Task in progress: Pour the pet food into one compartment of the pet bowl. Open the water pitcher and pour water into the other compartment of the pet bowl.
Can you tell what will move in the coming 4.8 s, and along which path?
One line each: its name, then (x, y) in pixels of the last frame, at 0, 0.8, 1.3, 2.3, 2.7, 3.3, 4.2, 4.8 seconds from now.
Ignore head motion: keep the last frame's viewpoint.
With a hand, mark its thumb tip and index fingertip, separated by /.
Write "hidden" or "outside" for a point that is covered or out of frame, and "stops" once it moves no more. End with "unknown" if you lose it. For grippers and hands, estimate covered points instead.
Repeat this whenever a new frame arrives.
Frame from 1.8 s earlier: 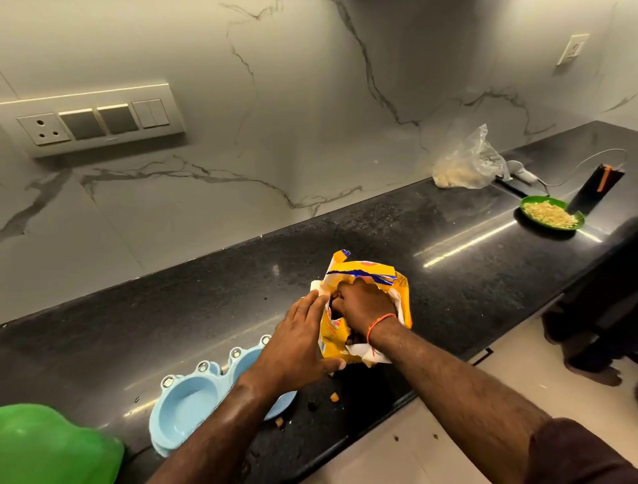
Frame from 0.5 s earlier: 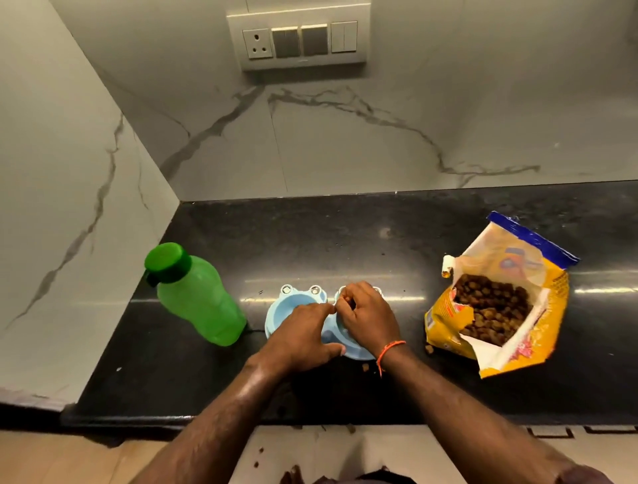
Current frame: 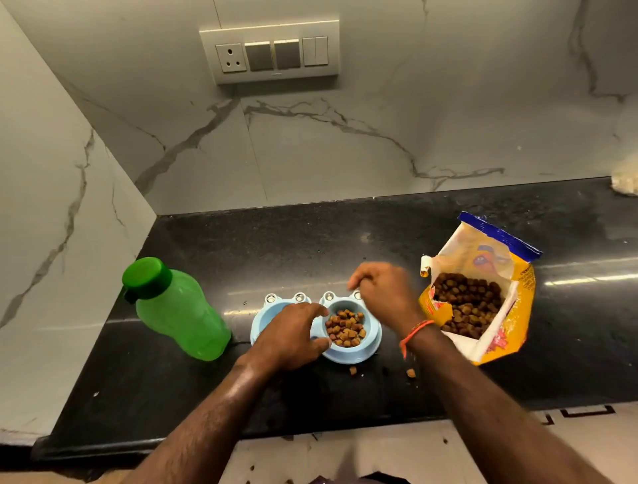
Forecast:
green plastic water bottle: (182, 314) (182, 314) (182, 314) (182, 314) (182, 314) (182, 314) (195, 317) (202, 341)
green bottle cap: (146, 277) (146, 277) (146, 277) (146, 277) (146, 277) (146, 277) (156, 272) (137, 263)
yellow pet food bag: (478, 292) (478, 299) (478, 307) (466, 299) stops
left hand: (330, 337)/(327, 306) (435, 323)/(433, 280) (440, 323)/(440, 283) (344, 326)/(336, 291) (323, 340)/(313, 307) (302, 321)/(294, 293) (163, 290)/(147, 253) (143, 267)/(114, 236)
right hand: (366, 283)/(348, 290) (436, 288)/(443, 280) (436, 284)/(437, 288) (348, 272)/(348, 290) (335, 306)/(333, 313) (340, 317)/(330, 320) (148, 336)/(159, 275) (102, 337)/(138, 280)

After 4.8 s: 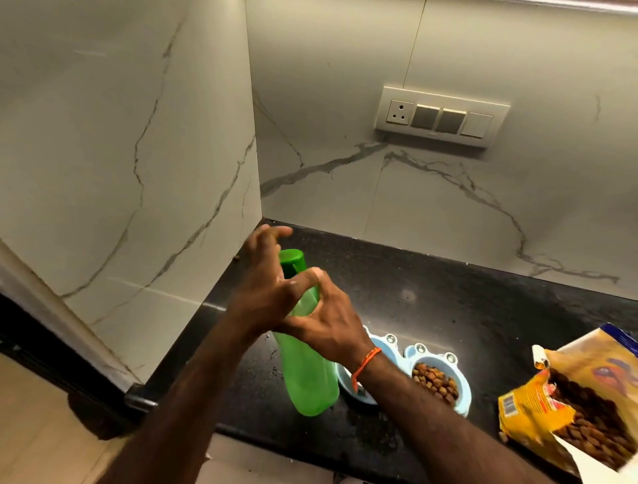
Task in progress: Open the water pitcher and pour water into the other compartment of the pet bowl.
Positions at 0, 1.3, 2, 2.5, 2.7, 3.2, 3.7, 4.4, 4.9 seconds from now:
green plastic water bottle: (304, 349) (380, 368) (392, 385) (445, 389) (457, 400) (476, 423) (480, 430) (485, 433) (488, 435)
green bottle cap: (291, 261) (350, 295) (351, 298) (319, 294) (325, 305) (338, 309) (341, 312) stops
left hand: (320, 270)/(297, 235) (337, 323)/(375, 270) (378, 319)/(378, 287) (336, 279)/(324, 284) (342, 292)/(329, 295) (354, 297)/(342, 297) (357, 300)/(346, 301) stops
right hand: (269, 319)/(294, 277) (344, 367)/(361, 297) (357, 383)/(365, 312) (397, 376)/(411, 320) (405, 384)/(420, 329) (413, 398)/(427, 346) (413, 404)/(427, 347) stops

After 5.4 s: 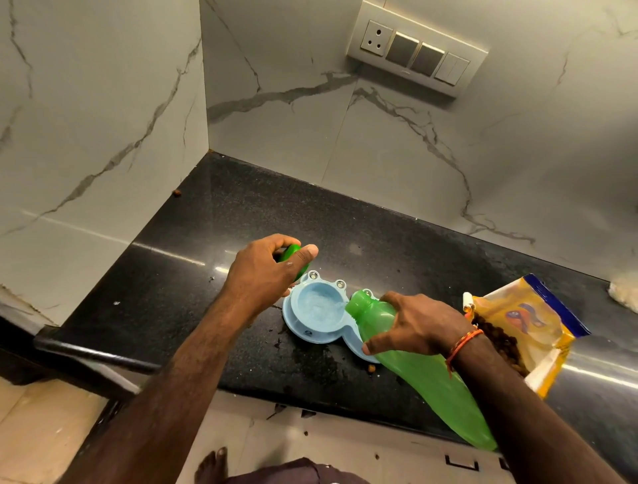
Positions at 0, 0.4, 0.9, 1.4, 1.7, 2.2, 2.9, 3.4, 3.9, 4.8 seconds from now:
green plastic water bottle: (421, 367) (426, 370) (429, 373) (433, 377) (433, 378) (391, 361) (313, 319) (319, 314) (328, 316) (332, 309)
green bottle cap: (294, 258) (297, 260) (298, 262) (294, 265) (292, 266) (300, 265) (319, 239) (332, 236) (346, 244) (358, 250)
left hand: (311, 245)/(299, 244) (316, 246)/(303, 247) (317, 250)/(305, 249) (314, 253)/(301, 252) (312, 253)/(299, 252) (324, 249)/(302, 246) (339, 272)/(346, 246) (372, 257)/(341, 219) (376, 247)/(366, 242) (371, 274)/(394, 249)
right hand: (361, 346)/(379, 295) (364, 350)/(382, 297) (364, 353)/(384, 298) (365, 355)/(385, 300) (364, 354)/(386, 298) (341, 342)/(368, 292) (286, 310)/(324, 242) (292, 305)/(332, 240) (307, 314)/(338, 239) (318, 302)/(351, 231)

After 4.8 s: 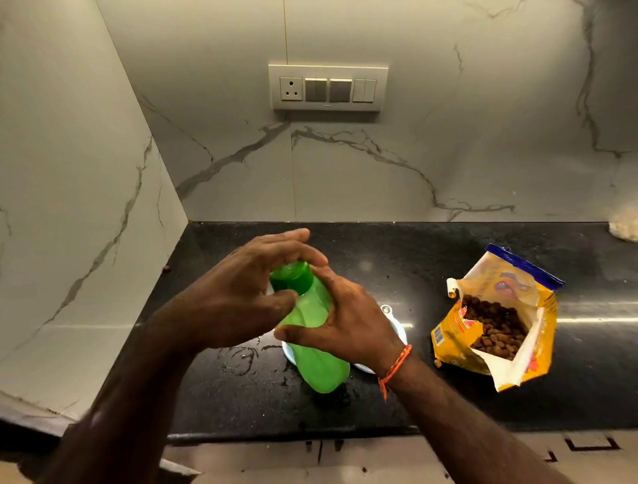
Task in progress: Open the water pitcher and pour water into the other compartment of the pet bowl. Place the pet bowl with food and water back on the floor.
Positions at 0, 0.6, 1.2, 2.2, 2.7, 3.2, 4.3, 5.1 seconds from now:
light blue double pet bowl: (384, 329) (384, 329) (384, 329) (345, 330) (352, 325) (351, 315) outside hidden
green plastic water bottle: (311, 333) (285, 334) (224, 306) (209, 290) (209, 290) (209, 290) (209, 290) hidden
green bottle cap: (291, 276) (284, 270) (210, 245) (192, 250) (192, 250) (192, 250) (192, 250) hidden
left hand: (305, 294)/(324, 266) (317, 288)/(312, 274) (239, 231)/(232, 240) (330, 366)/(292, 301) (332, 362)/(314, 313) (336, 361)/(278, 301) outside unknown
right hand: (278, 332)/(298, 260) (264, 338)/(279, 276) (289, 332)/(314, 263) (361, 369)/(389, 300) (372, 359)/(389, 297) (377, 347)/(383, 282) outside outside

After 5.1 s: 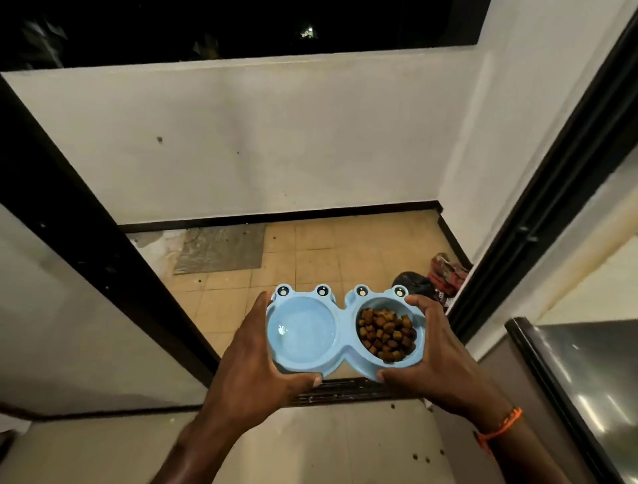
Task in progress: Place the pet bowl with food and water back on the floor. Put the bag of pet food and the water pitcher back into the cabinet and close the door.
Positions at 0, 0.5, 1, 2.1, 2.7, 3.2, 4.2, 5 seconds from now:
light blue double pet bowl: (346, 330) (318, 228) (304, 179) (322, 211) (325, 258) (324, 263) (327, 227) (327, 227)
left hand: (325, 384)/(291, 299) (307, 266)/(275, 217) (295, 203)/(274, 168) (318, 219)/(307, 208) (320, 265)/(309, 254) (321, 266)/(308, 259) (330, 156)/(315, 153) (356, 102)/(351, 100)
right hand: (380, 379)/(405, 298) (344, 265)/(362, 213) (324, 211)/(340, 176) (331, 219)/(338, 206) (335, 268)/(340, 255) (331, 269)/(339, 259) (334, 164)/(344, 156) (365, 119)/(385, 104)

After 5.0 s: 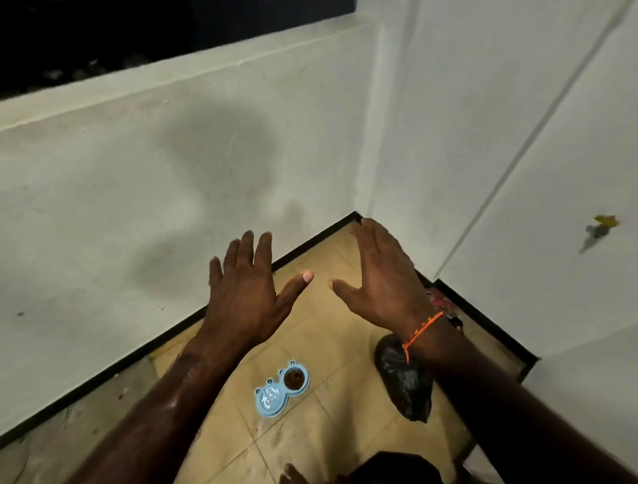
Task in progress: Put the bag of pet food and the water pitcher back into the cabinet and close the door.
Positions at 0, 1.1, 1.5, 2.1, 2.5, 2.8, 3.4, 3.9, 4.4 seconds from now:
left hand: (306, 268)/(265, 231) outside unknown
right hand: (332, 279)/(353, 224) outside unknown

